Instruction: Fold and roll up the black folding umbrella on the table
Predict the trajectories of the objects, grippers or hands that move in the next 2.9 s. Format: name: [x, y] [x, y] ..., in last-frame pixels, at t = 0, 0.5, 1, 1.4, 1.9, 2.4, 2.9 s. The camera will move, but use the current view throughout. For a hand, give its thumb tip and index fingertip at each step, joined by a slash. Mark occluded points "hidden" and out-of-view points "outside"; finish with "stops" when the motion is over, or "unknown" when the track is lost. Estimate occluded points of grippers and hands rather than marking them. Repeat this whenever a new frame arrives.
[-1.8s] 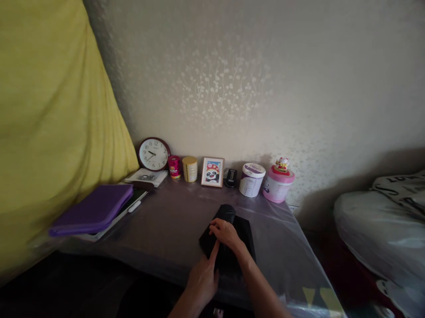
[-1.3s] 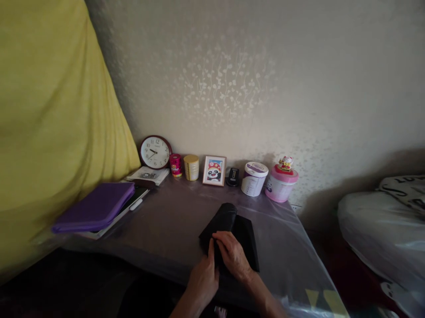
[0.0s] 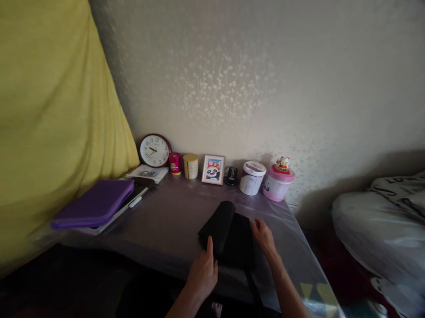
right hand: [252, 222]/[253, 220] [244, 227]/[243, 230] [230, 211]/[230, 210] [217, 213]/[222, 207] [213, 215]/[213, 213] [219, 231]/[212, 227] [226, 204]/[223, 201]

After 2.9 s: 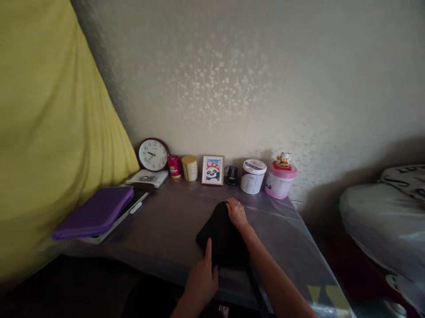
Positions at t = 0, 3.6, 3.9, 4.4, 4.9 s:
right hand: [226, 206]/[224, 202] [248, 228]/[248, 226] [241, 225]/[241, 224] [220, 216]/[223, 210] [213, 220]/[216, 214]

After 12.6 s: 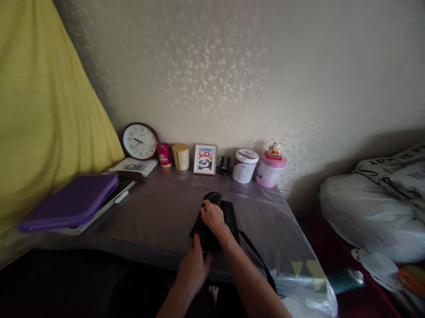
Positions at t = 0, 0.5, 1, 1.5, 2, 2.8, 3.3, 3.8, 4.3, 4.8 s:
right hand: [204, 208]/[203, 204] [204, 215]/[198, 213] [207, 218]/[202, 214] [210, 202]/[206, 198] [211, 198]/[208, 193] [242, 207]/[238, 205] [233, 211]/[231, 208] [226, 204]/[225, 208] [227, 205]/[226, 209] [221, 198]/[220, 198]

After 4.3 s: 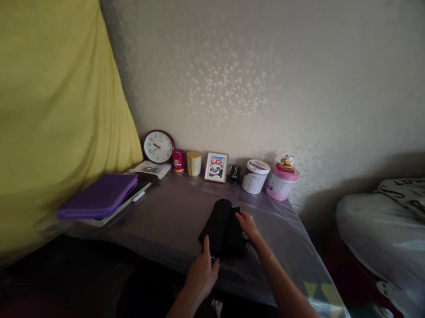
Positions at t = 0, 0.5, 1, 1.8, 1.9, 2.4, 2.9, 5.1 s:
left hand: [216, 257]/[207, 236] [215, 255]/[205, 235] [215, 257]/[204, 236] [214, 257]/[199, 233] [214, 257]/[202, 232] [213, 256]/[205, 236] [213, 255]/[204, 234] [216, 259]/[213, 241]
right hand: [236, 214]/[235, 219] [231, 207]/[229, 207] [220, 206]/[221, 204] [210, 217]/[209, 218] [209, 218]/[208, 218] [215, 234]/[208, 229] [221, 208]/[220, 201] [222, 224]/[222, 219]

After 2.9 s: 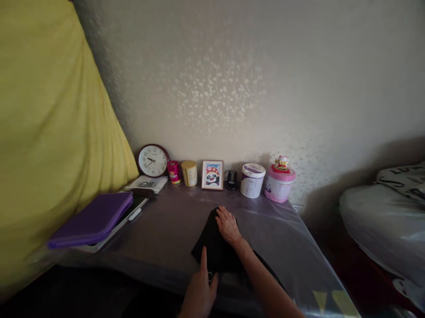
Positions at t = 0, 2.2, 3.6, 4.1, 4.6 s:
black folding umbrella: [214, 242] [216, 237] [224, 239] [226, 247] [222, 242]
left hand: [214, 271]/[203, 249] [218, 275]/[214, 255] [216, 286]/[221, 253] [227, 296]/[225, 276] [235, 298]/[239, 300]
right hand: [219, 218]/[217, 211] [222, 235]/[222, 229] [220, 230]/[230, 230] [227, 231]/[231, 231] [229, 228]/[229, 221]

